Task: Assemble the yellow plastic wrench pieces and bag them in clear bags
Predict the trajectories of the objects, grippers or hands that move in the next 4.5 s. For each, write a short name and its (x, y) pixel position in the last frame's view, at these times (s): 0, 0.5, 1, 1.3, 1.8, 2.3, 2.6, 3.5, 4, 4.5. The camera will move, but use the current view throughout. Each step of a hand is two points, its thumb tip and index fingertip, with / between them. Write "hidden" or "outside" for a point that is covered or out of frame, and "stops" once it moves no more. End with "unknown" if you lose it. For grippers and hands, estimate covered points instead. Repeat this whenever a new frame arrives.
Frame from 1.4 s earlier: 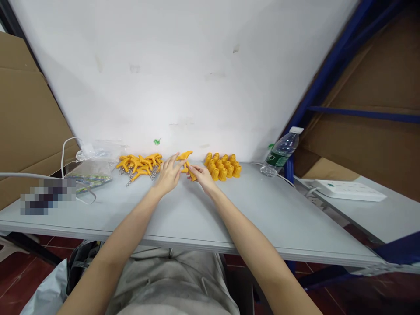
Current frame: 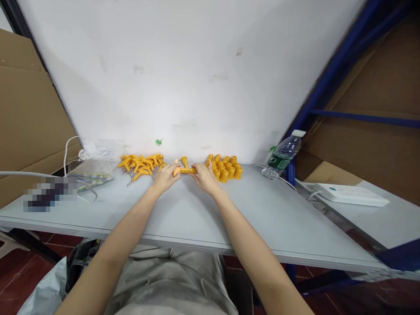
yellow T-handle with metal spiral: (178, 171) (178, 171) (177, 170) (169, 164) (160, 162) stops
yellow bell-shaped plastic sleeve: (192, 171) (194, 170) (198, 168) (211, 162) (241, 167) (233, 179) stops
yellow T-handle with metal spiral: (186, 172) (186, 172) (186, 172) (186, 172) (186, 172) (186, 172) (186, 172) (179, 174) (176, 169) (173, 167)
left hand: (176, 173)/(180, 167) (177, 173)/(180, 166) (175, 172)/(177, 165) (171, 167)/(170, 163) (159, 161)/(157, 161) (160, 160)/(157, 155) (161, 167)/(159, 160) (158, 167)/(157, 161) (176, 173)/(176, 165) (174, 170)/(175, 162)
right hand: (192, 173)/(189, 169) (196, 170)/(192, 168) (198, 169)/(194, 167) (209, 161)/(210, 159) (239, 170)/(242, 169) (234, 178)/(235, 174) (236, 171)/(236, 169) (185, 171)/(179, 168) (184, 170)/(182, 172) (187, 170)/(184, 167)

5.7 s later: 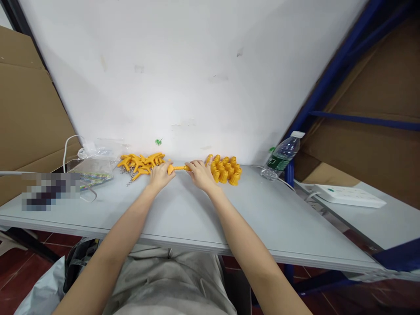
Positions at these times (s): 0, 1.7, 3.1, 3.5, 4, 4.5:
yellow T-handle with metal spiral: (171, 169) (146, 167) (139, 179) stops
yellow bell-shaped plastic sleeve: (189, 167) (200, 171) (195, 175) (194, 174) stops
left hand: (171, 171)/(172, 163) (148, 168)/(150, 161) (152, 170)/(156, 165) (157, 166)/(160, 160) (164, 168)/(167, 163) (165, 169)/(168, 164)
right hand: (189, 170)/(185, 167) (199, 174)/(199, 162) (195, 173)/(193, 169) (192, 176)/(193, 173) (193, 174)/(191, 171) (194, 173)/(190, 170)

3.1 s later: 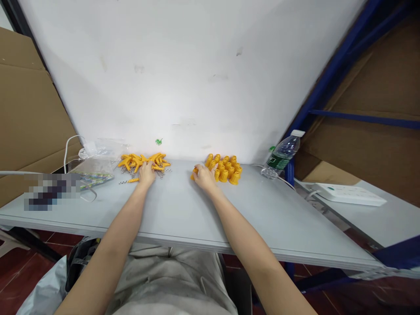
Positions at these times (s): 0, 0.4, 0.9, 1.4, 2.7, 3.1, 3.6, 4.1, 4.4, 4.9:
yellow T-handle with metal spiral: (163, 163) (160, 164) (164, 166) (166, 167) (170, 170) stops
yellow bell-shaped plastic sleeve: (195, 174) (194, 173) (192, 171) (193, 170) (190, 169) stops
left hand: (152, 169)/(156, 165) (157, 166)/(160, 160) (164, 168)/(167, 163) (165, 168)/(168, 164) (170, 172)/(174, 167) stops
right hand: (196, 172)/(194, 169) (192, 176)/(193, 172) (193, 174)/(191, 170) (194, 172)/(190, 169) (193, 161)/(196, 173) (191, 164)/(195, 174) (192, 166)/(192, 167) (193, 164)/(192, 166) (194, 159)/(196, 170) (192, 163)/(192, 169)

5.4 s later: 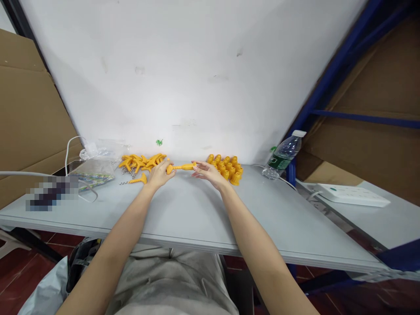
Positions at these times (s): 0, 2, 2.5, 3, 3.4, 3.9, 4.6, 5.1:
yellow T-handle with metal spiral: (171, 168) hidden (202, 161) stops
yellow T-handle with metal spiral: (141, 179) (141, 179) (141, 179) (145, 175) (142, 153) (158, 167) (162, 170) (171, 171)
yellow bell-shaped plastic sleeve: (189, 166) hidden (207, 167) (207, 167) (207, 167) (207, 167) (207, 167) hidden
yellow bell-shaped plastic sleeve: hidden hidden hidden (215, 176) (203, 177) (195, 174) (188, 172) (189, 171)
left hand: (173, 171)/(173, 166) (172, 173)/(175, 165) (164, 171)/(167, 166) (146, 178)/(150, 177) (148, 157)/(145, 150) (157, 165)/(155, 161) (159, 167)/(163, 163) (171, 175)/(174, 166)

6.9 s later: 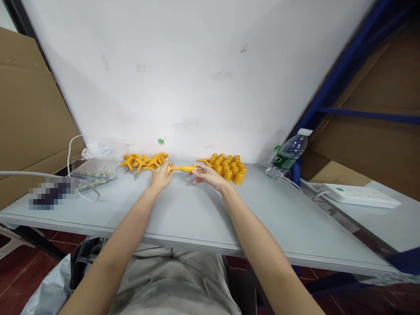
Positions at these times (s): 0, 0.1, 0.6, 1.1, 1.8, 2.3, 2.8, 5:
yellow T-handle with metal spiral: (171, 169) (171, 169) (171, 169) (171, 168) (193, 154) (199, 160) (202, 159) (203, 160)
yellow bell-shaped plastic sleeve: (190, 169) (188, 169) (189, 168) (189, 168) (198, 163) (202, 166) stops
left hand: (170, 171)/(172, 166) (171, 171)/(172, 166) (172, 171)/(172, 167) (173, 171)/(173, 167) (170, 169)/(168, 154) (167, 167)/(167, 154) (168, 168)/(169, 157) (168, 170)/(171, 167)
right hand: (191, 167)/(190, 170) (191, 165)/(191, 172) (193, 169)/(189, 166) (192, 163)/(190, 170) (196, 166)/(196, 160) (202, 170)/(200, 163) (201, 169)/(201, 161) (209, 172)/(207, 170)

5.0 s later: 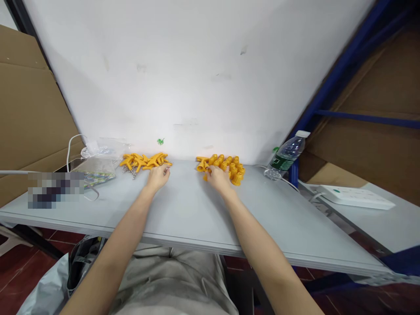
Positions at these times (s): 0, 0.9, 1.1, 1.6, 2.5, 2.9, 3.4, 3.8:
yellow bell-shaped plastic sleeve: (207, 176) (196, 176) stops
yellow T-handle with metal spiral: (159, 157) hidden hidden (162, 156) (165, 158) (161, 151) (163, 161) (170, 169)
right hand: (208, 172)/(206, 171) (191, 180)/(195, 179) stops

